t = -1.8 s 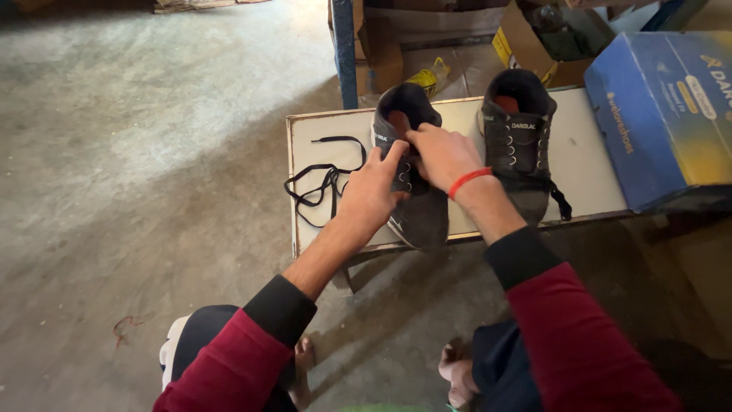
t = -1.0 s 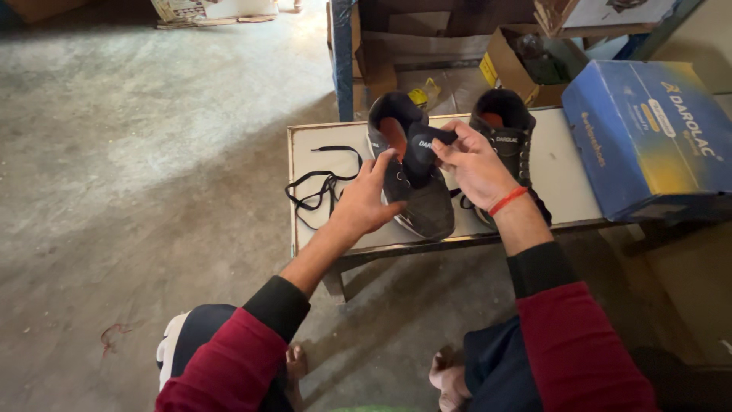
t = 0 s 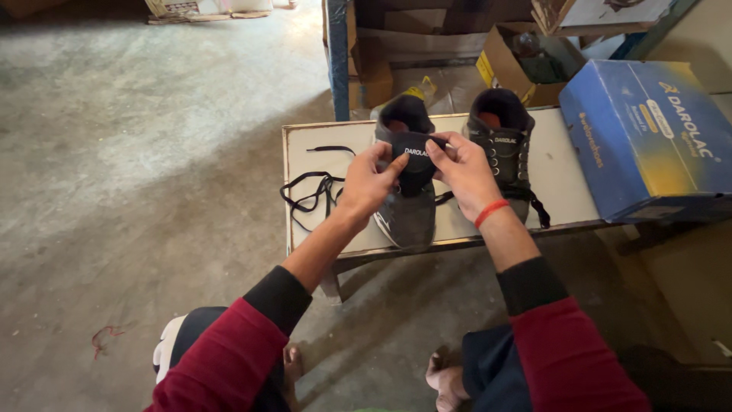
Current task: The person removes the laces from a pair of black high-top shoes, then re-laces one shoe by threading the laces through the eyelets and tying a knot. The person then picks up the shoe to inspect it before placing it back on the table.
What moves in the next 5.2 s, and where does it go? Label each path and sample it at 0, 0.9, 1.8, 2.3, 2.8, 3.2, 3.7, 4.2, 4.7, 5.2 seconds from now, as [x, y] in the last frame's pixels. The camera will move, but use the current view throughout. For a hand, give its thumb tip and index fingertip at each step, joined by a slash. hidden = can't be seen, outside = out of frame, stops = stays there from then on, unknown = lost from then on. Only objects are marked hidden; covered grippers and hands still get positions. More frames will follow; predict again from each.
black high-top shoe: [406, 174] [406, 172] [407, 174] [410, 177] [408, 174] [396, 168] [389, 163] [416, 137] [446, 105] [442, 97]
left hand: [406, 158]/[401, 161] [392, 144]/[399, 152] [398, 181]/[389, 156] [404, 172]/[397, 159] [382, 170]/[400, 136] [361, 154]/[367, 136] [380, 139]/[384, 143] [389, 133]/[399, 121] [374, 116]/[362, 101] [380, 123]/[367, 105]
right hand: [428, 144]/[424, 138] [438, 135]/[427, 140] [426, 163]/[439, 140] [428, 156]/[436, 152] [412, 184]/[449, 147] [395, 193]/[430, 168] [388, 186]/[419, 168] [441, 139]/[437, 142] [459, 129]/[466, 120] [460, 126]/[449, 126]

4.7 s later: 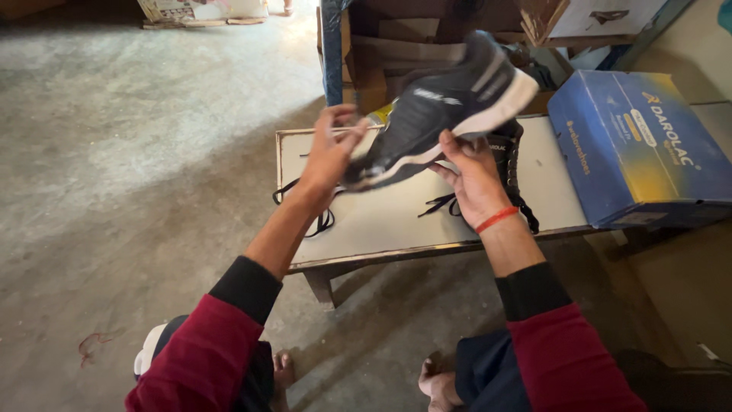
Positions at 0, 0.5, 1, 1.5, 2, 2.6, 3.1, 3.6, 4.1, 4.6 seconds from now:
black high-top shoe: [435, 114] [432, 105] [418, 97] [414, 84] [412, 82] [400, 77] [371, 63] [398, 62] [394, 81] [376, 96]
left hand: [365, 124]/[353, 110] [370, 131]/[359, 113] [354, 128]/[346, 113] [341, 120]/[340, 108] [324, 110]/[346, 110] [440, 156]/[372, 92] [352, 115]/[333, 94] [289, 101]/[324, 85] [281, 106]/[318, 90] [268, 113]/[308, 101]
right hand: [447, 138]/[455, 129] [448, 135]/[438, 135] [461, 128]/[435, 129] [482, 121]/[461, 120] [458, 136]/[480, 120] [407, 150]/[454, 124] [391, 163]/[429, 126] [529, 110]/[498, 92] [493, 119]/[483, 118] [452, 135]/[463, 115]

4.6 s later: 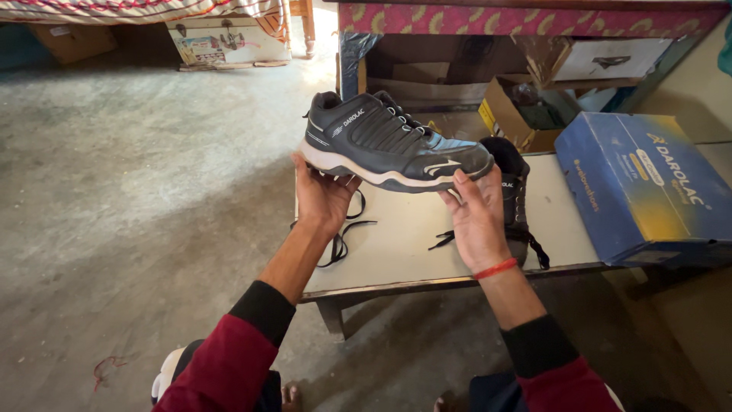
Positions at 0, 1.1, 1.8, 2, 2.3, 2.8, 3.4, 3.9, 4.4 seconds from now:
black high-top shoe: [391, 143] [402, 199] [402, 206] stops
black shoelace: [342, 239] [342, 239] [342, 239] [342, 239] [342, 239] [342, 239] [305, 233] [361, 252] [339, 258]
left hand: [292, 153]/[329, 142] [391, 215]/[382, 192] [390, 214]/[383, 193] [391, 212]/[389, 192] [392, 209]/[392, 194] [338, 206]/[337, 195] [347, 224]/[350, 222] [385, 212]/[374, 212] [367, 188]/[368, 192]
right hand: [461, 177]/[471, 158] [387, 256]/[431, 250] [403, 241]/[444, 218] [441, 235]/[472, 203] [481, 247]/[492, 214] [490, 228]/[491, 210] [434, 228]/[429, 215] [399, 221]/[403, 200] [387, 221]/[390, 214]

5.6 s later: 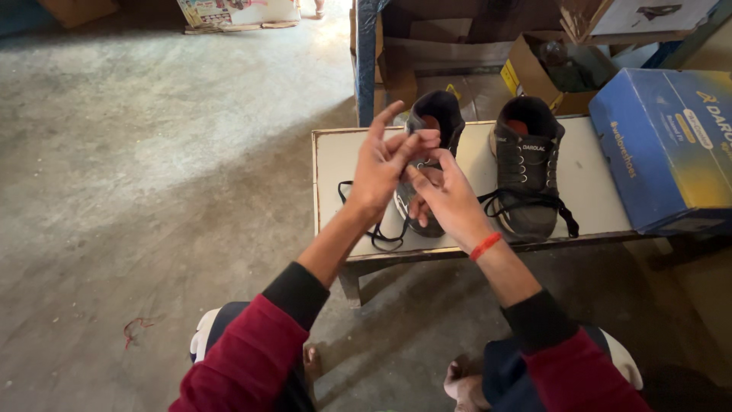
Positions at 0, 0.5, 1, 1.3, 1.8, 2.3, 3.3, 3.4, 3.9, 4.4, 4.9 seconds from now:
black shoelace: [389, 217] [398, 197] [411, 190] [419, 190] [423, 206] [435, 200] [394, 189] [394, 189] [403, 190] [381, 181] [396, 186]
left hand: [414, 142]/[400, 109] [377, 114]/[390, 116] [365, 126]/[392, 134] [397, 140]/[411, 146] [405, 152]/[409, 173] [419, 194]/[411, 207] [369, 139]/[383, 144] [368, 137]/[384, 143] [394, 143]/[404, 146] [351, 131]/[368, 133] [382, 123]/[397, 126]
right hand: [414, 174]/[416, 159] [391, 191]/[390, 194] [409, 183]/[406, 186] [420, 182]/[419, 183] [438, 191]/[436, 184] [452, 182]/[445, 178] [397, 200]/[396, 202] [392, 203]/[393, 205] [397, 192]/[396, 192] [394, 208]/[390, 188] [398, 175]/[414, 163]

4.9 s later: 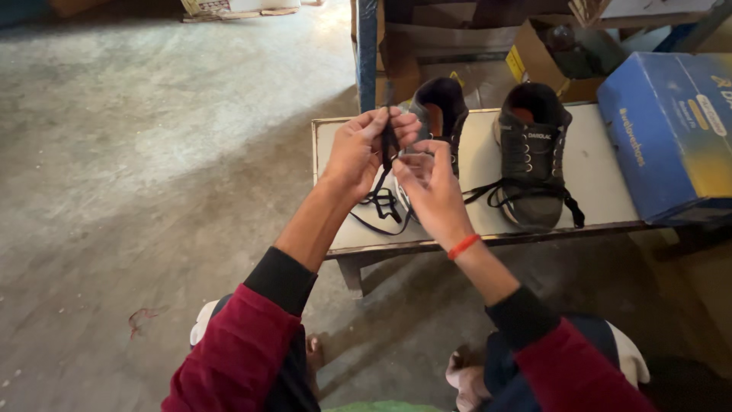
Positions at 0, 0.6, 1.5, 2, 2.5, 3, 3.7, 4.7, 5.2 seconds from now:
black shoelace: [385, 172] [382, 146] [382, 145] [373, 135] [382, 133] [361, 124] [376, 128] [385, 178] [323, 133]
left hand: [380, 110]/[396, 114] [371, 100]/[388, 103] [366, 107]/[381, 105] [351, 95]/[370, 94] [361, 90]/[382, 90] [341, 82]/[357, 83] [362, 74]/[394, 52] [391, 159]/[406, 154] [305, 110]/[308, 98]
right hand: [397, 164]/[413, 151] [397, 158]/[410, 157] [383, 168]/[393, 175] [399, 158]/[383, 164] [405, 151]/[393, 156] [391, 177]/[391, 171] [400, 192]/[389, 193] [505, 115]/[469, 100] [454, 149]/[440, 157]

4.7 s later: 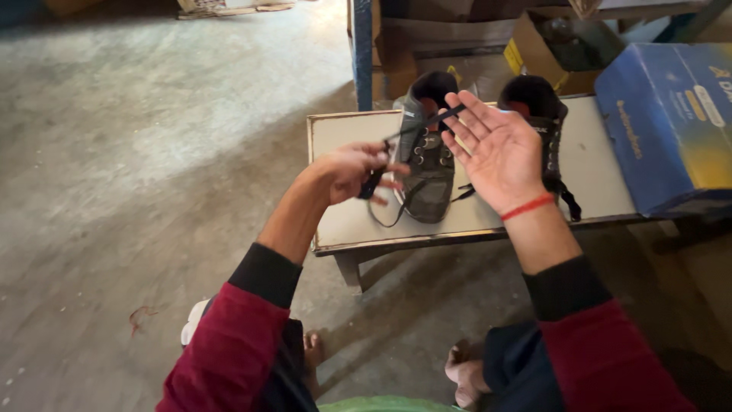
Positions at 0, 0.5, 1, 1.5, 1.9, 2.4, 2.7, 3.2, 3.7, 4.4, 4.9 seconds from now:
black shoelace: [377, 174] [314, 129] [312, 109] [395, 195] [384, 184] [323, 115] [334, 107] [404, 202] [378, 146] [382, 126] [406, 139]
left hand: [384, 155]/[399, 150] [296, 106]/[299, 94] [281, 78]/[288, 61] [398, 180]/[441, 176] [390, 172]/[406, 164] [301, 94]/[288, 77] [303, 78]/[311, 55] [398, 193]/[437, 189] [383, 130]/[395, 116] [364, 102]/[384, 81] [381, 127]/[412, 111]
right hand: [497, 109]/[461, 94] [446, 143]/[432, 152] [390, 189]/[389, 191] [461, 140]/[455, 131] [483, 122]/[484, 111] [460, 142]/[447, 140] [422, 167]/[413, 168] [474, 124]/[468, 118] [495, 106]/[486, 100] [393, 169]/[394, 153] [444, 144]/[435, 147]

